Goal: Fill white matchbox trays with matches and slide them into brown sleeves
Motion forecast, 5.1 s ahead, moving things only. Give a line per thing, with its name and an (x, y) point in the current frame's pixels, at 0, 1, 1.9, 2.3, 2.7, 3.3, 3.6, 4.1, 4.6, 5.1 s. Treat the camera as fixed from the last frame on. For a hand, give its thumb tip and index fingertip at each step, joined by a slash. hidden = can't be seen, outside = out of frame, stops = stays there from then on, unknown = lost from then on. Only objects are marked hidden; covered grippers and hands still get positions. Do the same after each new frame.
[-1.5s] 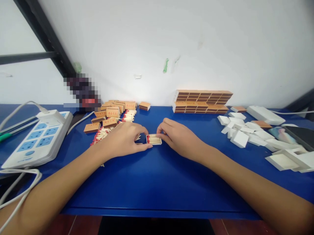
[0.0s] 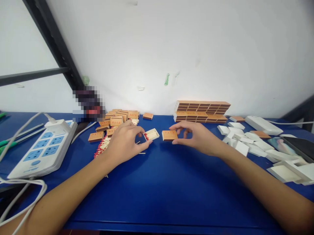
white matchbox tray full of matches: (152, 135) (152, 142) hidden hidden hidden hidden hidden hidden hidden hidden
brown matchbox sleeve: (170, 135) (162, 142) (226, 108) (216, 114) (215, 114) stops
white matchbox tray: hidden hidden hidden hidden hidden hidden (223, 131) (189, 128) (145, 139) (136, 119)
left hand: (149, 141)/(143, 139) (157, 152)/(152, 139) (158, 148)/(155, 141) (155, 143)/(153, 141) (153, 143)/(152, 140) (151, 139)/(149, 137) (146, 133)/(144, 131) (150, 141)/(149, 132) (148, 143)/(148, 137) (138, 123)/(138, 115)
right hand: (171, 140)/(169, 130) (164, 149)/(162, 137) (225, 113)/(228, 107) (217, 116)/(219, 113) (217, 116)/(220, 114) (217, 129)/(219, 125) (217, 129)/(222, 128) (191, 130)/(190, 132) (153, 141)/(149, 144) (136, 154)/(137, 153)

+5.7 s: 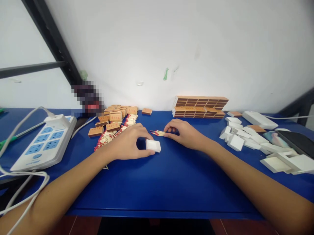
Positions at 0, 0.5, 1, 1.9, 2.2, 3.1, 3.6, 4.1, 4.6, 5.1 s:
left hand: (154, 152)/(156, 144) (152, 158)/(151, 149) (156, 156)/(151, 147) (155, 152)/(150, 144) stops
right hand: (164, 134)/(165, 134) (167, 134)/(168, 136) (168, 134)/(170, 137) (169, 135)/(171, 138) (164, 142)/(166, 144) (164, 145)/(166, 143) (168, 134)/(169, 136) (167, 135)/(169, 137) stops

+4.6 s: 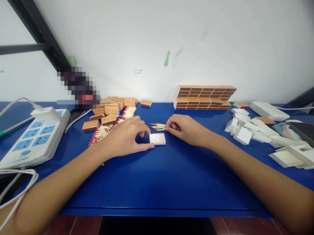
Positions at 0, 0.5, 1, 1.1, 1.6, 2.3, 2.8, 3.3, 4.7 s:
right hand: (167, 129)/(169, 131) (165, 130)/(167, 131) (167, 130)/(167, 132) (167, 129)/(168, 132) (166, 134)/(166, 137) (162, 138)/(163, 142) (165, 129)/(167, 132) (163, 132)/(166, 134) (162, 131)/(164, 133)

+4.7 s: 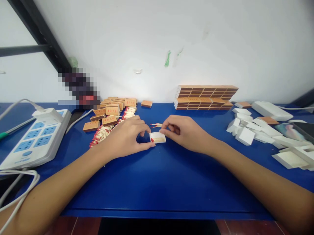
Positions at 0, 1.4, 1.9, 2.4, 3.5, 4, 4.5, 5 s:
small bunch of red-tipped matches: (156, 125) (163, 128) (163, 128) (158, 136) hidden hidden hidden hidden
right hand: (163, 131)/(164, 133) (169, 130)/(173, 132) (169, 128)/(172, 131) (164, 135)/(165, 138) (166, 130)/(170, 130) (172, 129)/(175, 129) (171, 129)/(174, 132) (169, 128)/(172, 131)

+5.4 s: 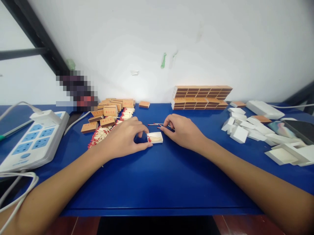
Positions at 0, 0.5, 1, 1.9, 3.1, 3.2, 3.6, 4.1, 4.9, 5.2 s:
white matchbox tray: (155, 138) (154, 137) (154, 139) (156, 139) (155, 140) (156, 140) (155, 139) (155, 139) (138, 115) (138, 112)
few red-tipped matches: hidden hidden hidden (155, 124) (155, 124) (158, 125) (160, 127) (159, 128) (146, 133) (128, 149)
left hand: (151, 144)/(147, 138) (150, 143)/(146, 137) (151, 145)/(146, 139) (152, 146)/(147, 140) (151, 148)/(147, 141) (151, 148)/(147, 142) (151, 147)/(146, 140) (151, 146)/(146, 140) (136, 121)/(130, 118) (134, 117)/(128, 117)
right hand: (162, 128)/(166, 129) (163, 126)/(165, 130) (157, 136)/(157, 138) (162, 138)/(164, 139) (160, 124)/(162, 125) (162, 124)/(164, 125) (165, 126)/(168, 128) (164, 126)/(166, 129) (150, 131)/(152, 134) (134, 145)/(131, 143)

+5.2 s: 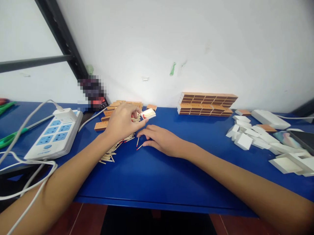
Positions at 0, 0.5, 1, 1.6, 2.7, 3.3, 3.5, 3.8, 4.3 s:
white matchbox tray: (148, 114) (148, 115) (150, 121) (150, 123) (147, 114) (137, 103) (135, 99) (136, 100) (138, 104)
few red-tipped matches: (140, 146) (140, 144) (146, 144) (149, 147) hidden hidden hidden hidden hidden
large bunch of red-tipped matches: hidden hidden hidden hidden hidden (126, 134) (123, 134) (125, 134) (139, 135)
left hand: (145, 119)/(139, 118) (146, 120)/(140, 119) (148, 126)/(142, 123) (148, 128)/(143, 124) (144, 119)/(140, 117) (137, 107)/(131, 106) (134, 105)/(128, 104) (135, 106)/(129, 105) (139, 108)/(132, 107)
right hand: (143, 144)/(141, 142) (145, 142)/(146, 142) (153, 140)/(155, 144) (153, 142)/(155, 145) (147, 137)/(144, 135) (122, 139)/(123, 125) (115, 139)/(118, 126) (121, 136)/(124, 127) (140, 138)/(139, 132)

